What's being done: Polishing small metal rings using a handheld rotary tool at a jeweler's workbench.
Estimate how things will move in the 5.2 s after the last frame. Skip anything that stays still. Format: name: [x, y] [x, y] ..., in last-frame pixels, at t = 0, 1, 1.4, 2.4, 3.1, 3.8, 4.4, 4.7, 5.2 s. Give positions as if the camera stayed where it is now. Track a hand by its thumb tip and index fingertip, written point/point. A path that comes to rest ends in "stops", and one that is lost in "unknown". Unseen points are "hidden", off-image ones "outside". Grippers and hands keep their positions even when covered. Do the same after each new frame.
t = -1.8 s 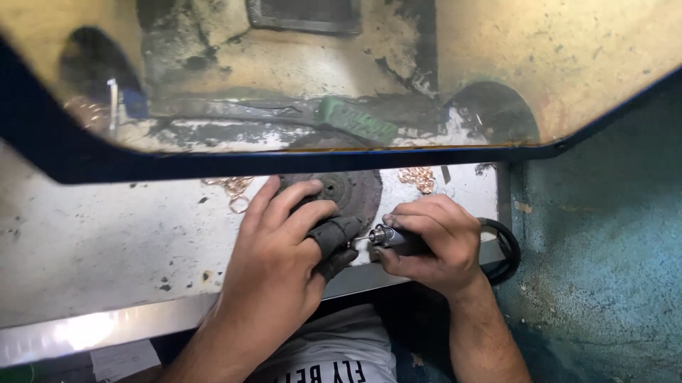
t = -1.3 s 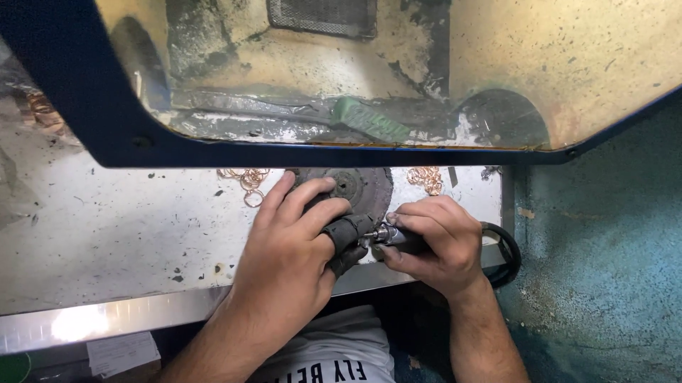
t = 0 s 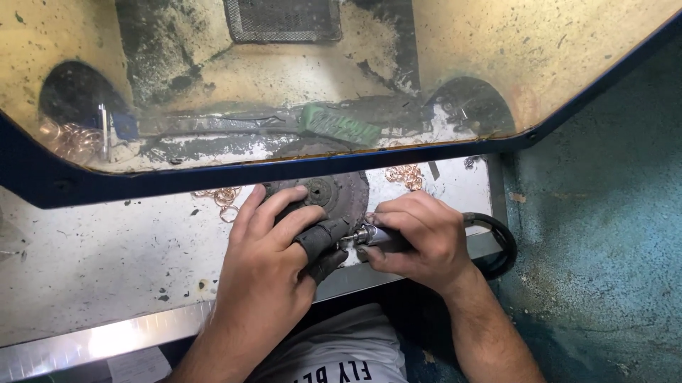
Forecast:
handheld rotary tool: [384, 236] [431, 216] [437, 215] [455, 153] [438, 150] [413, 215] [376, 217] [406, 211] [404, 171]
left hand: [313, 262]/[332, 233] [314, 267]/[321, 262] [295, 274]/[292, 239] [275, 272]/[275, 235] [275, 285]/[277, 249] [273, 282]/[274, 236] [322, 263]/[323, 239] [340, 252]/[337, 231] [347, 258]/[330, 244]
right hand: [362, 247]/[376, 218] [408, 225]/[439, 203] [416, 217]/[441, 203] [443, 151]/[445, 119] [422, 152]/[422, 121] [387, 235]/[385, 200] [353, 237]/[360, 197] [382, 220]/[414, 190] [381, 173]/[413, 158]

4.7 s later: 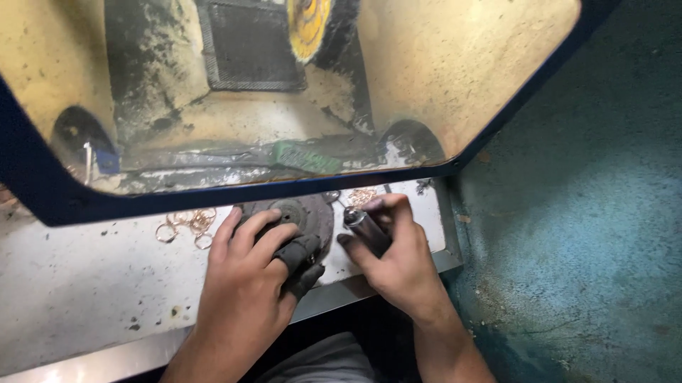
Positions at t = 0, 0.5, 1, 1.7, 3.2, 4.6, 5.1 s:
handheld rotary tool: [367, 230] [365, 198] [370, 198] [358, 251] [358, 251] [354, 250] [369, 250]
left hand: [310, 269]/[307, 251] [316, 274]/[301, 263] [292, 285]/[313, 252] [286, 286]/[307, 254] [308, 266]/[319, 243] [284, 287]/[307, 255] [280, 290]/[290, 275]
right hand: [346, 238]/[372, 212] [345, 199]/[372, 186] [354, 204]/[376, 197] [336, 266]/[352, 233] [341, 261]/[349, 237] [336, 262]/[349, 236] [345, 261]/[362, 235]

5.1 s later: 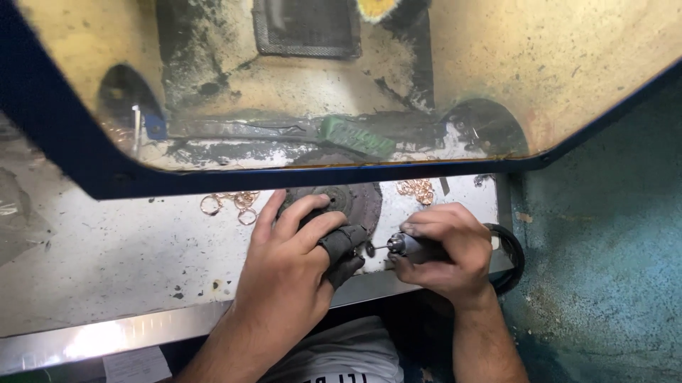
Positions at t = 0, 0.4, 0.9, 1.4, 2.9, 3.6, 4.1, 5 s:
handheld rotary tool: [416, 247] [400, 245] [404, 243] [406, 246] [444, 227] [493, 214] [460, 178] [401, 218]
left hand: [316, 278]/[327, 263] [318, 278]/[337, 254] [334, 264]/[363, 234] [359, 259]/[363, 234] [316, 260]/[296, 221] [217, 254]/[188, 216] [295, 280]/[290, 243] [292, 280]/[280, 243]
right hand: [387, 255]/[410, 229] [377, 256]/[396, 225] [382, 256]/[400, 229] [383, 256]/[399, 232] [421, 233]/[446, 212] [469, 211]/[495, 194] [442, 178]/[447, 144] [381, 236]/[376, 197]

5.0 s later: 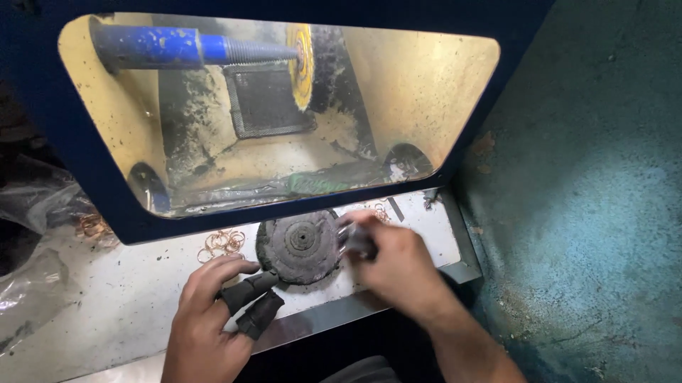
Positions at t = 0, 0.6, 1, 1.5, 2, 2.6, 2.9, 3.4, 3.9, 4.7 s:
handheld rotary tool: [360, 242] [359, 246] [369, 245] [375, 218] [367, 217] [381, 264] [366, 264] stops
left hand: [274, 304]/[262, 274] [316, 291]/[318, 261] [316, 289]/[313, 273] [322, 285]/[310, 281] [327, 282]/[314, 272] [312, 290]/[306, 283] [305, 294]/[317, 263] [304, 293]/[318, 264] [313, 280]/[322, 256] [300, 298]/[308, 277]
right hand: [347, 259]/[337, 228] [336, 262]/[351, 226] [333, 272]/[360, 219] [362, 221]/[390, 221] [355, 220]/[379, 221] [356, 280]/[375, 249] [348, 277]/[359, 248] [351, 274]/[362, 246] stops

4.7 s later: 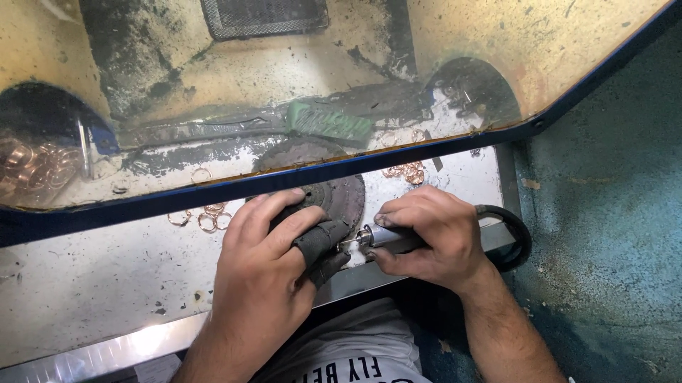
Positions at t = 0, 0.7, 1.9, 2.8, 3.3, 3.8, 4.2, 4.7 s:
handheld rotary tool: [389, 236] [386, 237] [388, 237] [392, 233] [393, 235] [428, 208] stops
left hand: [303, 276]/[313, 252] [299, 273]/[316, 245] [308, 275]/[307, 268] [311, 279]/[313, 261] [313, 279]/[314, 261] [313, 276]/[312, 265] [328, 266]/[317, 256] [336, 258]/[324, 255]
right hand: [372, 250]/[385, 219] [369, 251]/[382, 222] [365, 248]/[386, 221] [370, 249]/[389, 220] [374, 247]/[390, 223] [406, 219]/[440, 197] stops

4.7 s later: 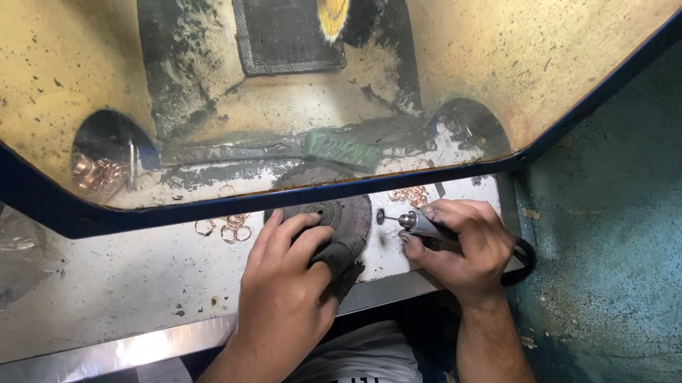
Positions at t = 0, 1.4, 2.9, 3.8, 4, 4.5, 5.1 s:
handheld rotary tool: [426, 226] [488, 210] [372, 220] [413, 206] [406, 191] [418, 217] [391, 256]
left hand: [341, 271]/[330, 268] [302, 338]/[304, 302] [325, 296]/[313, 237] [338, 274]/[325, 258] [350, 275]/[336, 249] [331, 275]/[324, 259] [306, 281]/[329, 255]
right hand: [406, 235]/[435, 217] [460, 211]/[486, 183] [344, 251]/[356, 191] [390, 215]/[418, 186] [388, 194]/[422, 195] [398, 228]/[417, 199] [367, 266]/[383, 236]

